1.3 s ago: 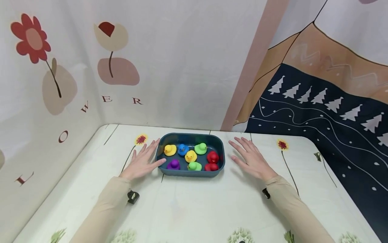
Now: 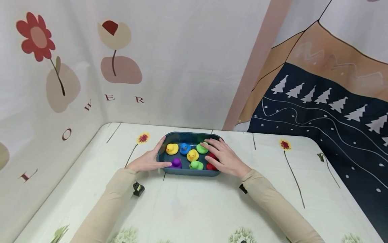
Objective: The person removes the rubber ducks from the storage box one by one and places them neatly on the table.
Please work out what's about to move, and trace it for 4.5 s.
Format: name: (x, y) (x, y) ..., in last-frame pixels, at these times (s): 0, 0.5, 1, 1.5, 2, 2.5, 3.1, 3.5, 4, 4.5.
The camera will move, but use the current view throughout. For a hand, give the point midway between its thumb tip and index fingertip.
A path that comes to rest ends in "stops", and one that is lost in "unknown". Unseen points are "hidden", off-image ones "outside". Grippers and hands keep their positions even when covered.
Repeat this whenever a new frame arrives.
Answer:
yellow rubber duck: (193, 155) (193, 155) (193, 155) (190, 157) (189, 160) (189, 158) (194, 156) (200, 155) (212, 154) (222, 152)
right hand: (197, 152) (189, 153) (186, 153) (184, 157) (182, 159) (183, 157) (188, 154) (194, 153) (207, 151) (216, 149)

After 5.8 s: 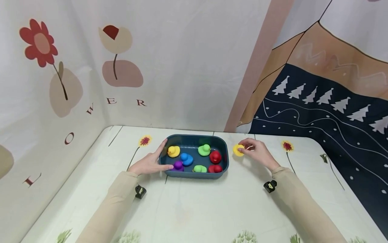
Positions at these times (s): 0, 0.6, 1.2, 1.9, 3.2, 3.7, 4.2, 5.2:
right hand: (234, 148) (233, 143) (231, 144) (231, 138) (218, 147) (214, 152) (210, 155) (209, 155)

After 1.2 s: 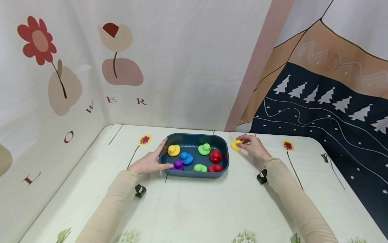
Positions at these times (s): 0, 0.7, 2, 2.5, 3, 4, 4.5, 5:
right hand: (232, 143) (232, 137) (218, 147) (214, 151) (211, 154) (209, 154) (210, 153) (213, 152)

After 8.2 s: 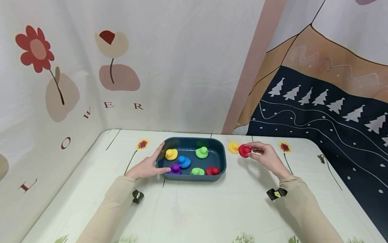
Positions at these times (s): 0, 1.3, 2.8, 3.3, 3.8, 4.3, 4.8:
right hand: (242, 150) (246, 147) (243, 146) (244, 145) (240, 145) (233, 148) (226, 152)

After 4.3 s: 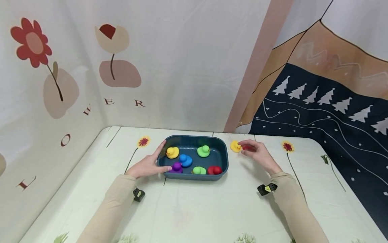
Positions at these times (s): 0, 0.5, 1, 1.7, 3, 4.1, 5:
green rubber duck: (199, 171) (199, 171) (199, 171) (199, 171) (194, 170) (195, 165) (213, 159)
right hand: (236, 148) (228, 152) (218, 154) (200, 162) (186, 171) (190, 165) (209, 158)

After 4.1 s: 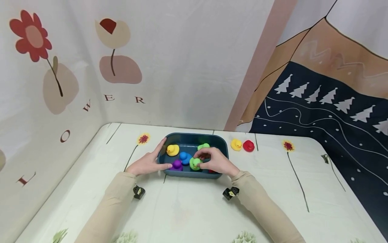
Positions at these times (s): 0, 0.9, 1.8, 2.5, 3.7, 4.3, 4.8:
green rubber duck: (195, 163) (213, 157) (222, 156) (233, 154) (248, 157) (255, 157) (260, 155)
right hand: (190, 163) (210, 156) (220, 155) (231, 152) (245, 156) (252, 155) (257, 153)

